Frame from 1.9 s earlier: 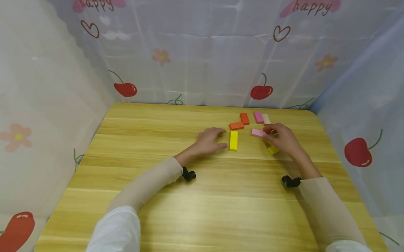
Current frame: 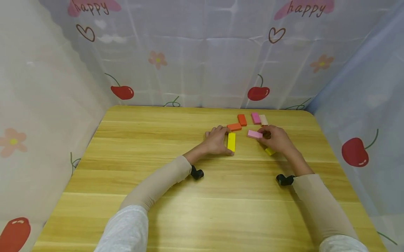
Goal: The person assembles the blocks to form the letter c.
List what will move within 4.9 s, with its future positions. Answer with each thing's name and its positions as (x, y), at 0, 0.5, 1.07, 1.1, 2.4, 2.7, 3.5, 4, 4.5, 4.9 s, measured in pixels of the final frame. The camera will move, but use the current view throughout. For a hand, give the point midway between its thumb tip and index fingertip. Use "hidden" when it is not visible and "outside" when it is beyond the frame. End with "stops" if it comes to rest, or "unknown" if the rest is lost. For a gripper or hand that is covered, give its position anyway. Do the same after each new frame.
long yellow block: (232, 142) (230, 143) (222, 142) (221, 142) (188, 144) (182, 146) (172, 148) stops
light pink block: (255, 134) (255, 134) (252, 134) (252, 134) (228, 131) (222, 131) (214, 134) (210, 134) (204, 134) (197, 133)
left hand: (234, 142) (233, 143) (225, 142) (224, 142) (191, 145) (185, 147) (175, 149) stops
right hand: (260, 136) (260, 136) (257, 136) (257, 135) (234, 132) (228, 132) (219, 134) (215, 134) (209, 134) (202, 133)

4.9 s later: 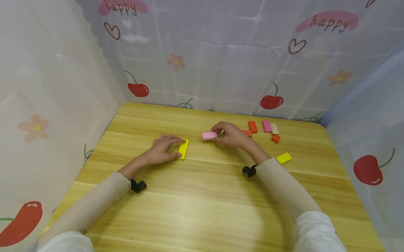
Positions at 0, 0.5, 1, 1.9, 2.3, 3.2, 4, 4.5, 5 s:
light pink block: (210, 136) (205, 136) (203, 135) (196, 136) stops
right hand: (214, 136) (210, 136) (207, 135) (200, 135) (198, 134) (197, 133) (196, 133) (203, 132) (227, 128)

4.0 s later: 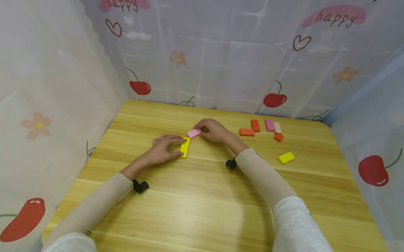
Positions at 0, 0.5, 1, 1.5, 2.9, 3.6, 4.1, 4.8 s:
right hand: (198, 131) (205, 130) (229, 127) (248, 132) (252, 133) (252, 133) (252, 132) (246, 133)

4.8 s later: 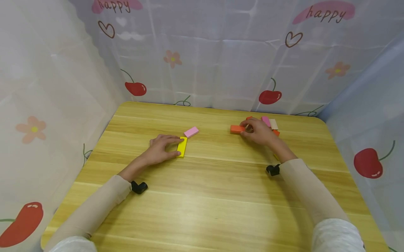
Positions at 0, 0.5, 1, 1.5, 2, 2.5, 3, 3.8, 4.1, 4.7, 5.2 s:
orange rectangular block: (237, 130) (234, 129) (229, 130) (223, 130) (219, 130) (217, 129) (214, 129) (209, 129) (208, 129) stops
right hand: (242, 130) (238, 130) (233, 131) (228, 130) (224, 130) (221, 130) (218, 130) (214, 129) (212, 129) stops

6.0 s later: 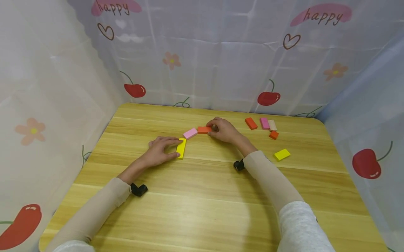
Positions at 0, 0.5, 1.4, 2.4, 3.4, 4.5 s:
right hand: (209, 130) (214, 129) (248, 124) (254, 126) (258, 126) (253, 128)

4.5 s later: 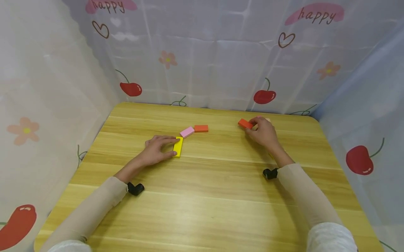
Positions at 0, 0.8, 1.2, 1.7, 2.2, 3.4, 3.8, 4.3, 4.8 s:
red-orange rectangular block: (246, 124) (238, 127) (236, 129) (231, 129) (226, 130) (219, 130) stops
right hand: (249, 127) (242, 129) (240, 131) (236, 131) (231, 131) (223, 132) stops

